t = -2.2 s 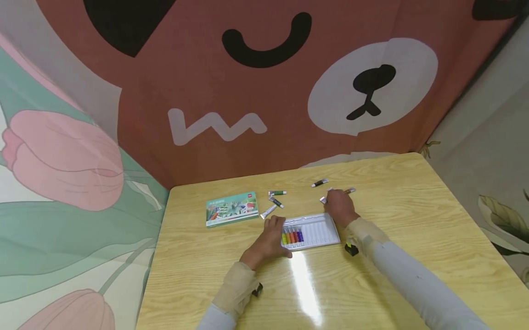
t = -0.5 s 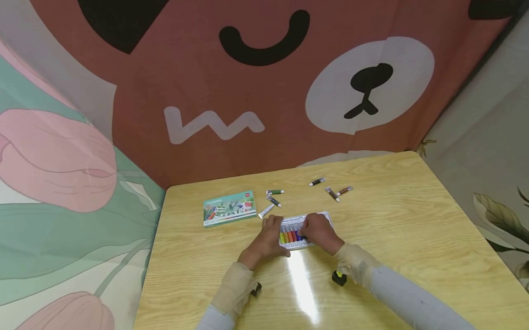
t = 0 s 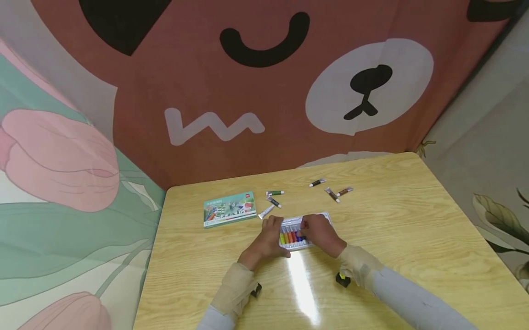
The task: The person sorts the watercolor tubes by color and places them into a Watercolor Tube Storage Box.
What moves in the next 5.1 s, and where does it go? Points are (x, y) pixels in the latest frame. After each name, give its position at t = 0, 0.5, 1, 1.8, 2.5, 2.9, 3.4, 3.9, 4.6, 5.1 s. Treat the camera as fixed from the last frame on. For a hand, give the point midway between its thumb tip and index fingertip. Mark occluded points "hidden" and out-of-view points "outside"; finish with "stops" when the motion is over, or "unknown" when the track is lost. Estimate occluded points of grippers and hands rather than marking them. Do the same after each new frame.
right hand: (303, 233) (304, 234) (303, 235) (303, 236) (304, 236) (304, 236) (294, 213) (280, 198) (278, 202) (282, 203)

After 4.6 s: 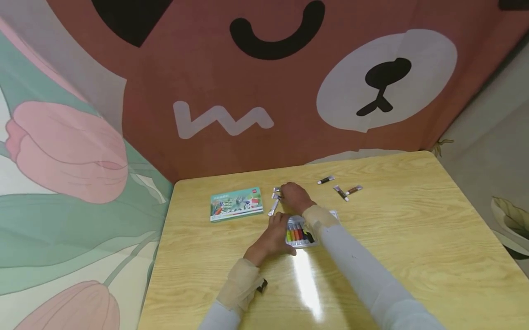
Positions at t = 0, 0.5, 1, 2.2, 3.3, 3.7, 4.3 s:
dark green paint tube: (279, 197) (281, 197) (283, 198) (314, 233) stops
right hand: (285, 199) (289, 201) (291, 202) (316, 233) stops

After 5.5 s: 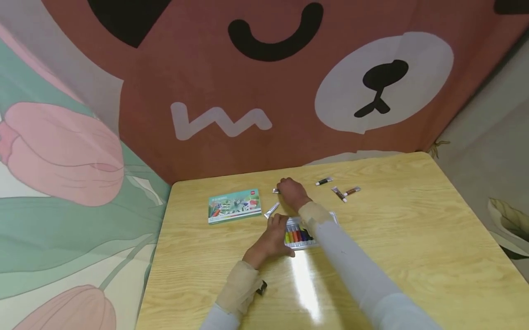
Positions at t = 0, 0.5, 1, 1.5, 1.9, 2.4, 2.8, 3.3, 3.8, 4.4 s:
green paint tube: (279, 191) (282, 192) (304, 201) (321, 231) (318, 233) stops
right hand: (283, 192) (288, 194) (308, 204) (322, 231) (319, 234) (318, 234) (317, 233) (318, 236) stops

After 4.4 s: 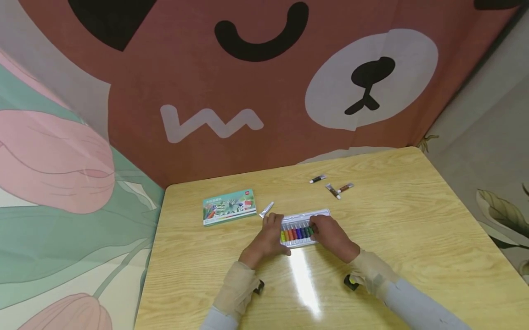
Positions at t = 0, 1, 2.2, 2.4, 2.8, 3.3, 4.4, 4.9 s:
reddish-brown paint tube: (345, 187) (345, 187) (345, 187) (345, 187) hidden hidden (326, 211) (316, 229)
right hand: (314, 235) (314, 235) (314, 233) (314, 230) (341, 196) (349, 188) (326, 208) (316, 228)

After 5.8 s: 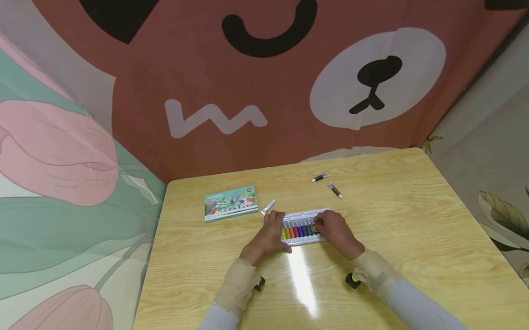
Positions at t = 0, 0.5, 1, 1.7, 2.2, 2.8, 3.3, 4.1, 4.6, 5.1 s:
dark brown paint tube: (335, 190) (335, 190) (335, 190) (335, 190) (332, 188) (332, 187) (333, 187) (325, 225) (321, 226) (320, 226)
right hand: (316, 227) (317, 230) (317, 231) (318, 228) (333, 189) (334, 190) (335, 190) (324, 221) (319, 224) (320, 227)

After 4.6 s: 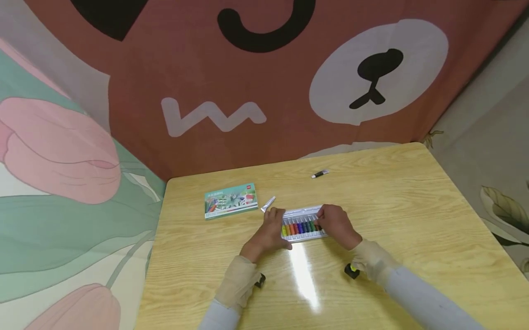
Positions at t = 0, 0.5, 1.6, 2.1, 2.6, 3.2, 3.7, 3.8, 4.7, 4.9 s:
white paint tube: (268, 204) (268, 204) (268, 204) (268, 204) (266, 206) (268, 204) (301, 195) (311, 199) (326, 224) (325, 224)
right hand: (320, 221) (320, 224) (324, 227) (300, 206) (271, 203) (275, 206) (304, 199) (312, 204) (328, 225) (326, 226)

